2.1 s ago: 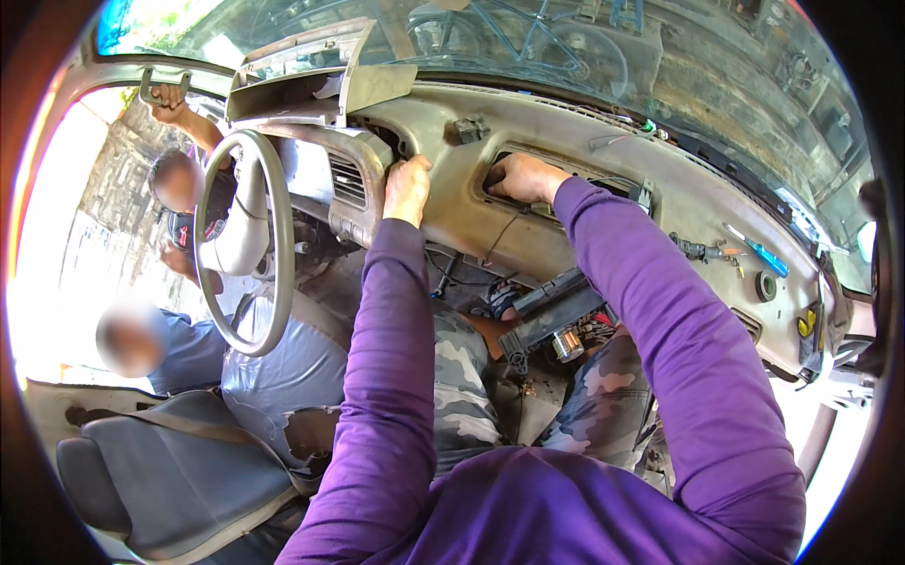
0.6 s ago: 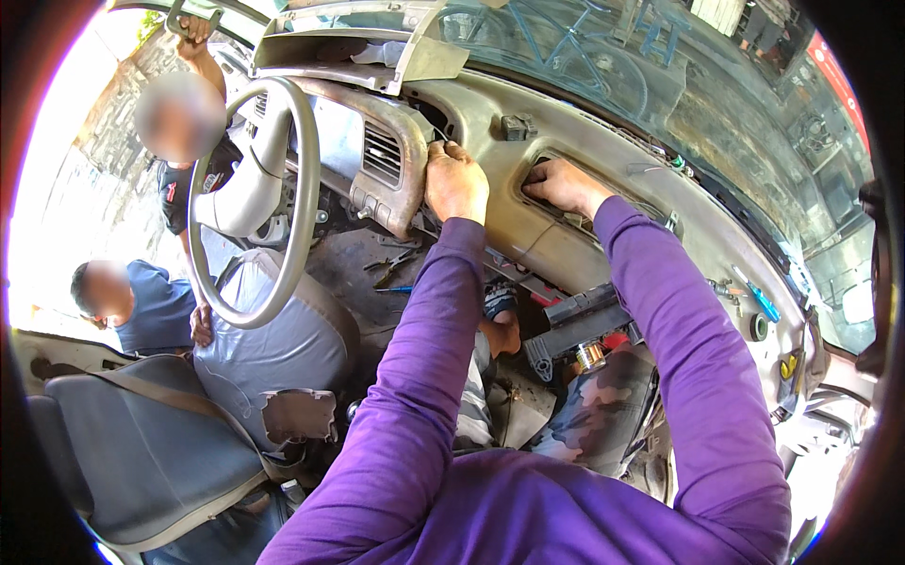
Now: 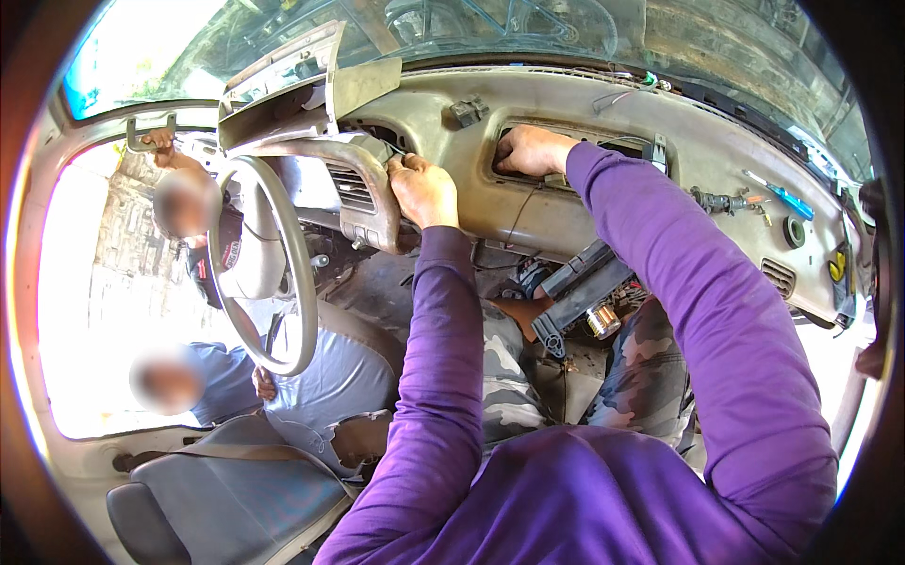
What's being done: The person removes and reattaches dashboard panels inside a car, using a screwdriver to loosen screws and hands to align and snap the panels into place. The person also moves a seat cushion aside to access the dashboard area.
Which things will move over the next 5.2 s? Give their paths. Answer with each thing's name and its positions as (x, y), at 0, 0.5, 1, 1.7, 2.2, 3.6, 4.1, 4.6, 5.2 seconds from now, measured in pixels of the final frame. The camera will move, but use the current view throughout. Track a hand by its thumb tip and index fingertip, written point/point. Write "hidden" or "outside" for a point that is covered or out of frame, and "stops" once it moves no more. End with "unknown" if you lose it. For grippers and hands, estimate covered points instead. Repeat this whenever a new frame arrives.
thin gray wire: (394, 153) (402, 152) (408, 157) (416, 166) (427, 168) (410, 244) (393, 243) (392, 264) (412, 245)
left hand: (407, 153)/(407, 155) (419, 153)/(411, 156) (458, 146)/(439, 150) (428, 158)/(415, 156) (428, 173)/(422, 163) (398, 237)/(349, 205) (381, 253)/(343, 227) (375, 255)/(337, 235) (385, 243)/(340, 224)
right hand: (497, 170)/(496, 161) (501, 145)/(511, 140) (370, 166)/(366, 165) (367, 147)/(370, 157) (418, 134)/(444, 107) (417, 256)/(415, 244) (412, 263)/(401, 245) (418, 289)/(396, 273) (428, 267)/(406, 257)

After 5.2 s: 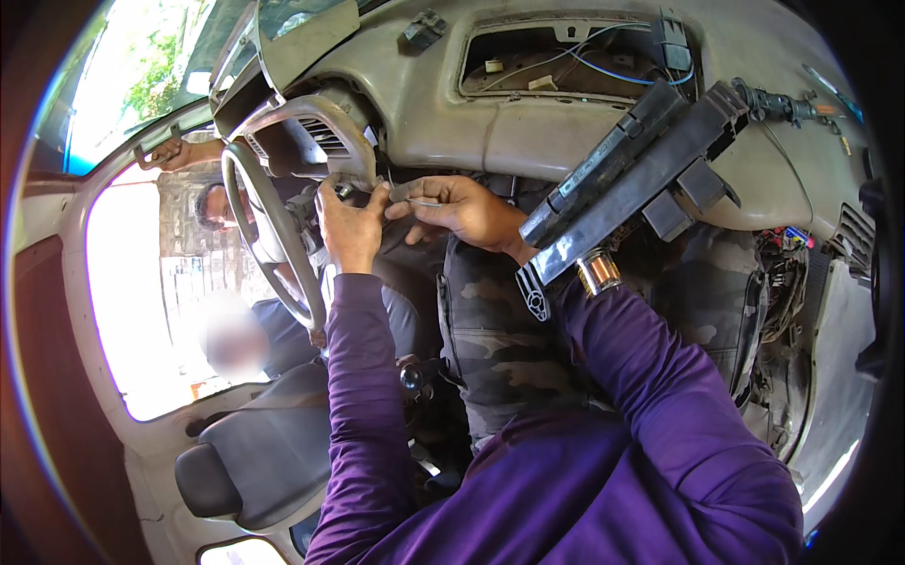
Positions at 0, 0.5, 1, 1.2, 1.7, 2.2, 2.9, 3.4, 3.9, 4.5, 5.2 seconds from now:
gray instrument cluster bezel with air vent: (308, 138) (311, 135) (311, 140) (311, 138) (314, 140) (326, 141) (318, 161) stops
thin gray wire: (394, 188) (418, 197) (415, 190) (411, 179) hidden hidden hidden hidden hidden hidden hidden
left hand: (383, 186)/(337, 176) (382, 187)/(335, 175) (394, 179)/(340, 171) (397, 178)/(339, 169) (393, 196)/(343, 188) (312, 154)/(324, 148) (307, 148)/(331, 145) (308, 153)/(333, 148) (310, 156)/(336, 151) (304, 163)/(337, 157) (308, 165)/(335, 159)
right hand: (414, 210)/(393, 201) (443, 253)/(446, 255) (438, 224)/(432, 210) (429, 201)/(423, 185) (407, 173)/(413, 173) (395, 193)/(401, 184) (392, 195)/(393, 194) (407, 190)/(408, 190) (384, 189)/(385, 183) (386, 184)/(381, 185) (393, 187)/(388, 192)

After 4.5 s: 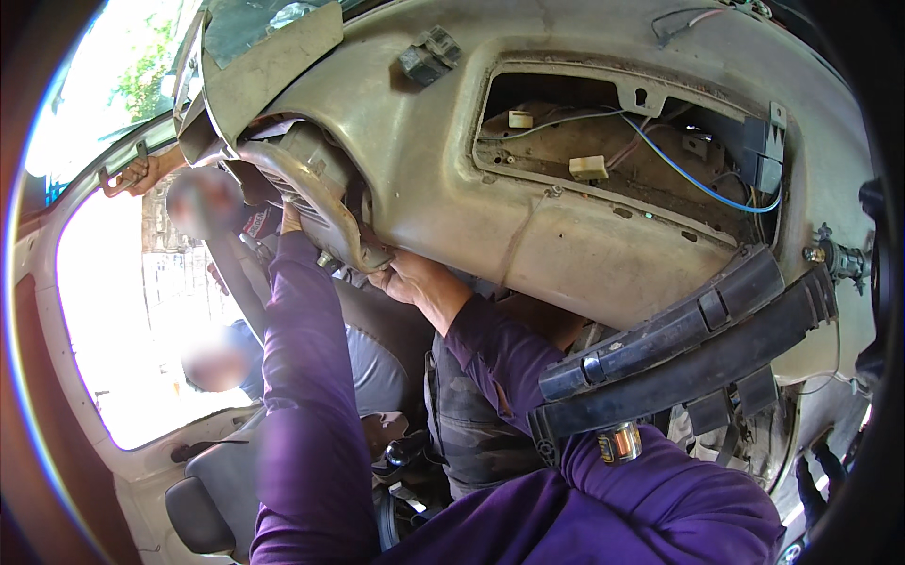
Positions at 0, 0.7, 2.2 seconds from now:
gray instrument cluster bezel with air vent: (301, 194) (301, 192) (314, 172)
left hand: (280, 190)/(317, 181) (284, 195)/(315, 185) (299, 172)/(318, 168)

